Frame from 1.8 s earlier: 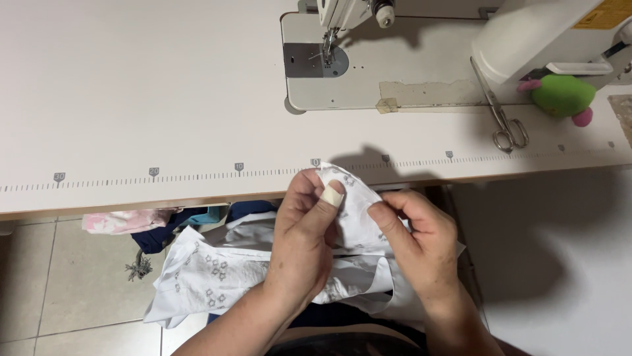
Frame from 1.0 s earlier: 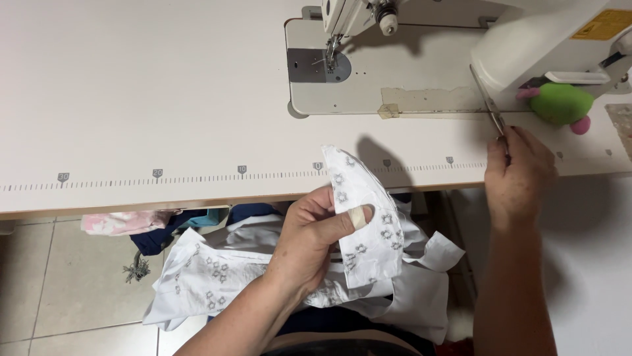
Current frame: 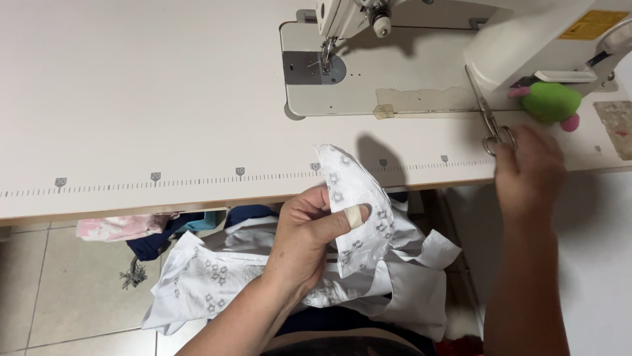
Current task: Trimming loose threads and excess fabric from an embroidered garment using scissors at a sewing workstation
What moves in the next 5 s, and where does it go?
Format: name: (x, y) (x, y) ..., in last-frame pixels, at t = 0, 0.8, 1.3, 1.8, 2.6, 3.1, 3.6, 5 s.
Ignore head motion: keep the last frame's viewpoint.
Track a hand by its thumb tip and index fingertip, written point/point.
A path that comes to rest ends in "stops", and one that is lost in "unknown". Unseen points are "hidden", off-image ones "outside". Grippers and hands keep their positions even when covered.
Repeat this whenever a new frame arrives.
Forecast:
white embroidered fabric piece: (359, 211) (337, 205) stops
metal scissors: (489, 118) (475, 181) (391, 231) (390, 232) (439, 219) (475, 160) (469, 135) (467, 134)
left hand: (365, 214)/(360, 204) (338, 200)/(334, 200) (339, 202)/(334, 204) (339, 202)/(335, 203) (336, 200)/(333, 201) (304, 177)/(305, 186) (303, 175)/(304, 184) (306, 186)/(312, 178)
right hand: (505, 144)/(512, 130) (475, 217)/(493, 174) (389, 248)/(409, 222) (388, 247)/(406, 222) (405, 242)/(445, 210) (448, 188)/(492, 171) (461, 165)/(475, 156) (364, 240)/(381, 192)

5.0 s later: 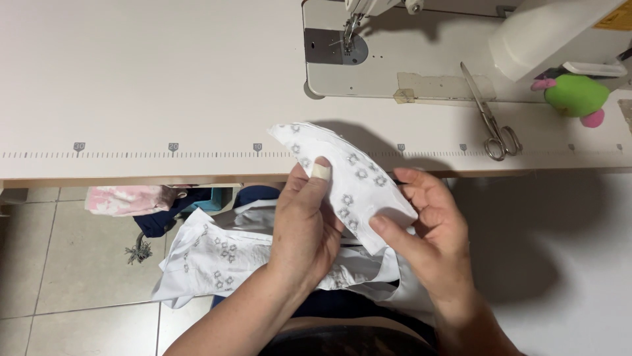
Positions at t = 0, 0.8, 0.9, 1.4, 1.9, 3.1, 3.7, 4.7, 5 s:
white embroidered fabric piece: (350, 184) (383, 193) (383, 193) (375, 190) (376, 189) (377, 188) (383, 191) (396, 209) (395, 209)
left hand: (322, 162)/(328, 155) (382, 207)/(388, 190) (382, 207)/(387, 190) (380, 203)/(379, 192) (382, 207)/(386, 191) (369, 194)/(368, 183) (384, 217)/(383, 192) (394, 238)/(400, 215) (393, 237)/(400, 214)
right hand: (377, 220)/(396, 174) (414, 202)/(425, 167) (416, 202)/(427, 167) (395, 206)/(398, 205) (406, 208)/(402, 207) (438, 211)/(453, 183) (449, 209)/(453, 187) (434, 205)/(448, 182) (434, 206)/(449, 182)

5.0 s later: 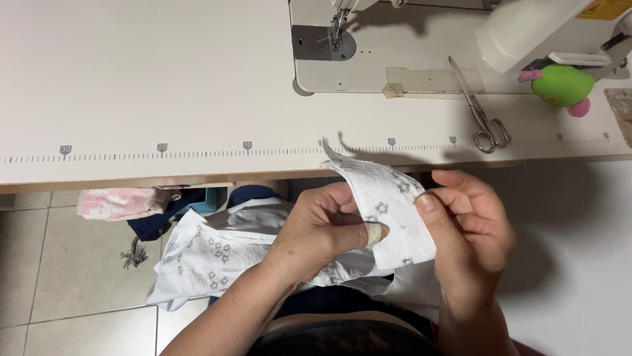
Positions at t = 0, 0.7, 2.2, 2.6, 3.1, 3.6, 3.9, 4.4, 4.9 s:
white embroidered fabric piece: (387, 205) (386, 203) (410, 231) (404, 234) (401, 231) (396, 224) (397, 222) (393, 227) (391, 230)
left hand: (386, 233)/(392, 209) (383, 234)/(392, 204) (388, 228)/(383, 201) (383, 232)/(379, 228) (380, 226)/(375, 225) (375, 221)/(370, 218) stops
right hand: (426, 200)/(440, 176) (424, 195)/(435, 174) (438, 217)/(438, 210) (438, 210)/(434, 193) (442, 213)/(430, 202) (423, 226)/(415, 207) (408, 230)/(404, 206) (403, 237)/(399, 216) (400, 239)/(397, 223)

